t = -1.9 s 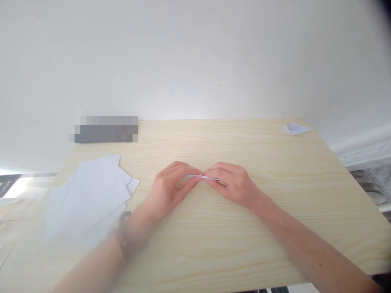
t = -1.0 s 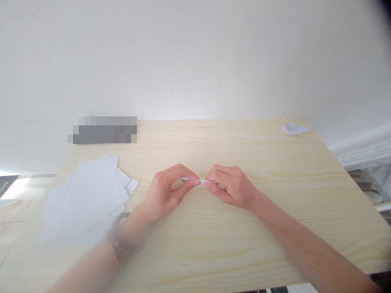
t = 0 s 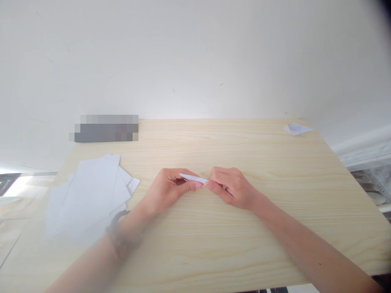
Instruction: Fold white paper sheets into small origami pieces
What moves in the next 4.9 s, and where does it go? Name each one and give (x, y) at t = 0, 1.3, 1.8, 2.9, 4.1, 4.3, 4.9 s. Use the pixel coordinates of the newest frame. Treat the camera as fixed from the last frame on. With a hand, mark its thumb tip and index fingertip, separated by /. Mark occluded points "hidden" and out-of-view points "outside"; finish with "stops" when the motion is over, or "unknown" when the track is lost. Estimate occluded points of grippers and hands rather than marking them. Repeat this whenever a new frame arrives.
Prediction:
left hand: (202, 186)/(204, 184) (191, 175)/(195, 177) (190, 168)/(191, 166) (196, 170)/(197, 167) (198, 176)/(202, 168) (198, 176)/(201, 163) (198, 176)/(196, 169)
right hand: (209, 185)/(220, 192) (210, 188)/(217, 195) (213, 184)/(220, 191) (210, 181)/(218, 189) (206, 183)/(212, 192) (207, 179)/(206, 176) (210, 177)/(210, 182)

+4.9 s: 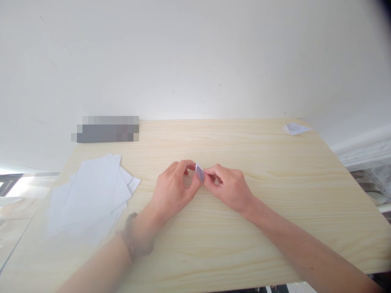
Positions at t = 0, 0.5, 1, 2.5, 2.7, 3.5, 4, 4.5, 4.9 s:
small folded white paper piece: (200, 173) (200, 170) (200, 171) (202, 174) (202, 174) (202, 183) (202, 176) stops
left hand: (197, 175)/(196, 169) (197, 176)/(199, 162) (195, 177)/(196, 160) (199, 172)/(202, 168) (199, 172)/(202, 169) (202, 175)/(203, 178) (207, 181)/(206, 180) (208, 183)/(207, 183) (206, 182)/(203, 189)
right hand: (209, 176)/(209, 182) (208, 176)/(208, 176) (210, 174)/(204, 168) (207, 173)/(207, 168) (205, 172)/(205, 169) stops

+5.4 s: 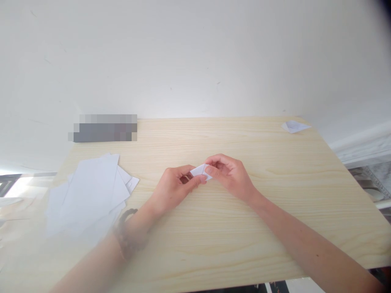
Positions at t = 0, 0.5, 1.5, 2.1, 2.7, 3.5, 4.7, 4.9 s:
small folded white paper piece: (202, 171) (200, 173) (198, 168) (200, 179) (202, 184) (198, 170) (200, 179) (201, 172)
left hand: (204, 179)/(202, 183) (198, 171)/(199, 173) (197, 171)/(200, 168) (199, 174)/(199, 178) (201, 176)/(200, 179) (194, 166)/(192, 166) (199, 174)/(199, 178) (202, 178)/(202, 176)
right hand: (207, 170)/(206, 170) (206, 171)/(205, 175) (207, 169)/(206, 175) (206, 173)/(205, 178) (206, 173)/(205, 178) (201, 177)/(204, 177) (203, 172)/(205, 175) (207, 169)/(207, 172)

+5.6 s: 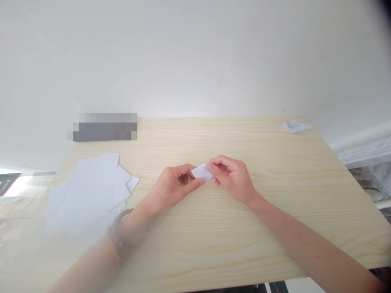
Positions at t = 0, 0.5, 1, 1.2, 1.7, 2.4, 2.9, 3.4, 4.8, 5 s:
small folded white paper piece: (202, 172) (198, 165) (198, 169) (197, 167) (198, 166) (199, 179) (198, 175) (196, 170) (199, 164) (197, 172)
left hand: (204, 180)/(203, 179) (200, 172)/(199, 168) (196, 169)/(197, 170) (199, 174)/(199, 173) (200, 176)/(197, 176) (197, 173)/(198, 176) (194, 169)/(194, 172) (200, 178)/(197, 178) (195, 168)/(198, 171) (195, 167)/(196, 169)
right hand: (208, 168)/(208, 173) (207, 169)/(208, 173) (207, 169)/(206, 174) (206, 170)/(206, 176) (208, 169)/(206, 174) (205, 174)/(205, 176) (205, 174)/(206, 179) (206, 173)/(212, 182) (209, 169)/(214, 178) (207, 174)/(209, 180)

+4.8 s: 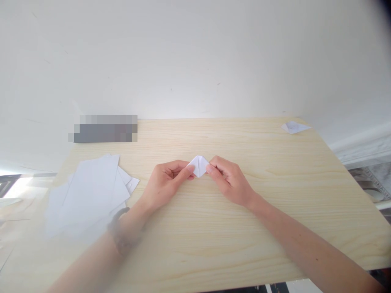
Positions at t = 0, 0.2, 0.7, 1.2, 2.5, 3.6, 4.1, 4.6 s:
small folded white paper piece: (199, 165) (196, 174) (200, 183) (199, 185) (198, 165) (199, 169) stops
left hand: (194, 169)/(198, 172) (194, 168)/(196, 170) (199, 176)/(199, 178) (197, 174)/(196, 178) (184, 172)/(193, 165) (192, 171)/(193, 160) (195, 179)/(200, 168) (195, 178)/(199, 171)
right hand: (209, 170)/(214, 179) (207, 175)/(209, 181) (205, 177)/(203, 181) (204, 175)/(203, 180) (218, 164)/(214, 162) (208, 170)/(208, 166) (210, 167)/(209, 164) (208, 177)/(203, 173)

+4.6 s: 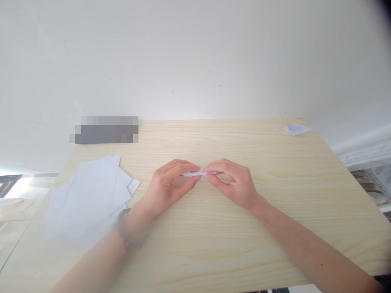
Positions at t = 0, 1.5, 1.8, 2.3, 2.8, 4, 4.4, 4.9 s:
small folded white paper piece: (201, 173) (203, 174) (201, 175) (201, 175) (201, 173) (197, 166) stops
left hand: (196, 180)/(200, 173) (197, 181)/(203, 172) (195, 180)/(201, 173) (195, 178)/(199, 176) (194, 175)/(196, 171) (190, 194)/(193, 174) (189, 180)/(192, 174) (184, 182)/(197, 168)
right hand: (210, 179)/(205, 175) (209, 172)/(209, 170) (207, 181)/(204, 175) (208, 176)/(204, 176) (207, 172)/(205, 172) (214, 183)/(207, 169) (209, 169)/(207, 172) (210, 169)/(205, 172)

